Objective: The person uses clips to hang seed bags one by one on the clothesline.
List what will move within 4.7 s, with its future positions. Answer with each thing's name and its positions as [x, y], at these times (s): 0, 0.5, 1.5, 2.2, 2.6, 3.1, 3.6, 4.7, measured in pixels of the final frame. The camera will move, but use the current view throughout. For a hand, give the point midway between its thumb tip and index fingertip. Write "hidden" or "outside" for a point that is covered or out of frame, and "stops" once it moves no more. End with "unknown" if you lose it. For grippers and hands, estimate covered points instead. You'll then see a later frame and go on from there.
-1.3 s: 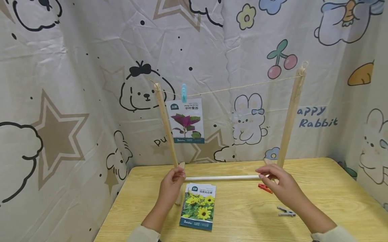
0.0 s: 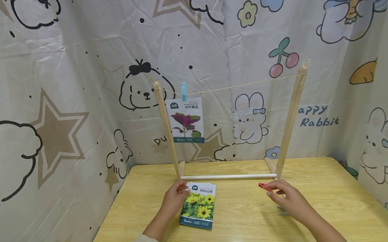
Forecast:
left hand: [188, 185] [189, 189] [190, 193] [193, 196] stops
right hand: [261, 187] [264, 195] [269, 205] stops

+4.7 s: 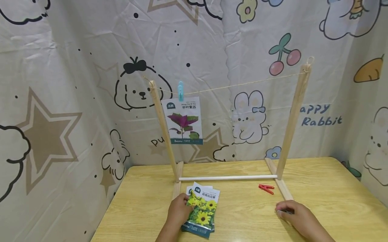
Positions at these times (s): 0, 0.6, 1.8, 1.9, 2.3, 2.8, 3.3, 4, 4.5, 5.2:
yellow sunflower seed packet: [202, 207] [200, 205] [204, 193] [204, 193] [202, 192] [202, 192] [202, 188] [200, 183] [201, 181] [202, 180]
gray clothespin: [286, 212] [281, 208] [279, 208] [279, 208] [278, 207] [279, 208] [276, 206] [273, 201] [273, 198] [272, 195]
left hand: [192, 200] [191, 198] [195, 191] [195, 191] [193, 190] [193, 188] [195, 184] [193, 183] [194, 179] [194, 176]
right hand: [272, 207] [272, 203] [269, 202] [269, 201] [269, 200] [268, 198] [266, 195] [265, 191] [266, 190] [265, 186]

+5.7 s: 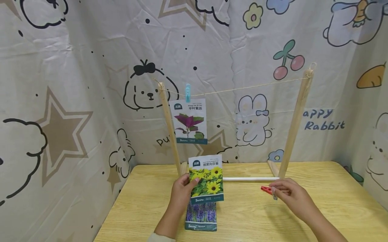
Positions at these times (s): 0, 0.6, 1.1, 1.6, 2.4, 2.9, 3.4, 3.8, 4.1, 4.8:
yellow sunflower seed packet: [206, 178] [205, 176] [205, 173] [206, 172] [209, 170] [210, 169] [211, 168] [212, 165] [214, 164] [215, 162]
gray clothespin: [274, 193] [274, 190] [275, 188] [276, 185] [278, 181] [278, 177] [277, 171] [275, 167] [274, 164] [271, 158]
left hand: [198, 175] [197, 172] [197, 170] [198, 168] [200, 167] [200, 167] [201, 163] [202, 163] [198, 167] [205, 163]
right hand: [267, 185] [269, 182] [269, 180] [270, 178] [271, 174] [270, 169] [269, 163] [267, 161] [267, 158] [265, 153]

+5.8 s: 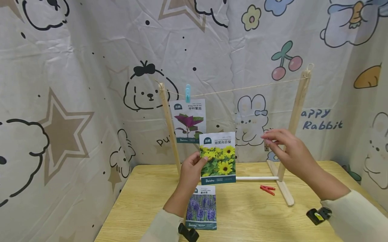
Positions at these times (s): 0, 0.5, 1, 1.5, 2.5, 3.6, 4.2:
yellow sunflower seed packet: [218, 158] [218, 155] [219, 152] [219, 150] [221, 143] [223, 137] [223, 133]
gray clothespin: [266, 145] [265, 139] [263, 135] [260, 126] [254, 117] [246, 102] [242, 93]
left hand: [206, 156] [206, 152] [206, 149] [206, 147] [208, 140] [209, 135] [209, 129]
right hand: [262, 141] [261, 137] [260, 131] [258, 123] [253, 113] [246, 99] [241, 89]

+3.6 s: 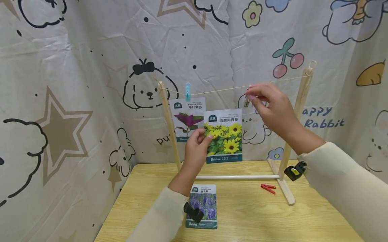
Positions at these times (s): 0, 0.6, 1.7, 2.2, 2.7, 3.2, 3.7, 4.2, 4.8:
yellow sunflower seed packet: [223, 136] [223, 132] [222, 126] [223, 125] stops
gray clothespin: [247, 101] [243, 92] [234, 82] [230, 85] [230, 88] [228, 91] [228, 93] stops
left hand: [210, 134] [209, 128] [209, 124] stops
right hand: [247, 97] [242, 88] [233, 76] [230, 78] [229, 81] [228, 85] [227, 87] stops

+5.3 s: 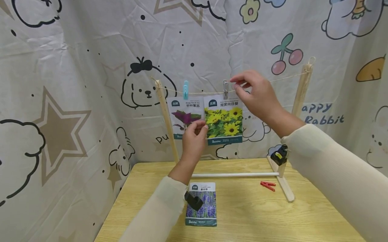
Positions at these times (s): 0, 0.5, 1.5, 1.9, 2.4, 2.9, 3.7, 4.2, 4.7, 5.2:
left hand: [207, 124] [206, 126] [203, 134] [202, 136] [202, 139] [200, 142] [200, 146] [201, 147] [201, 151] [201, 154]
right hand: [232, 86] [238, 92] [245, 105] [248, 109] [250, 114] [254, 119] [258, 128] [259, 134] [261, 140] [262, 146]

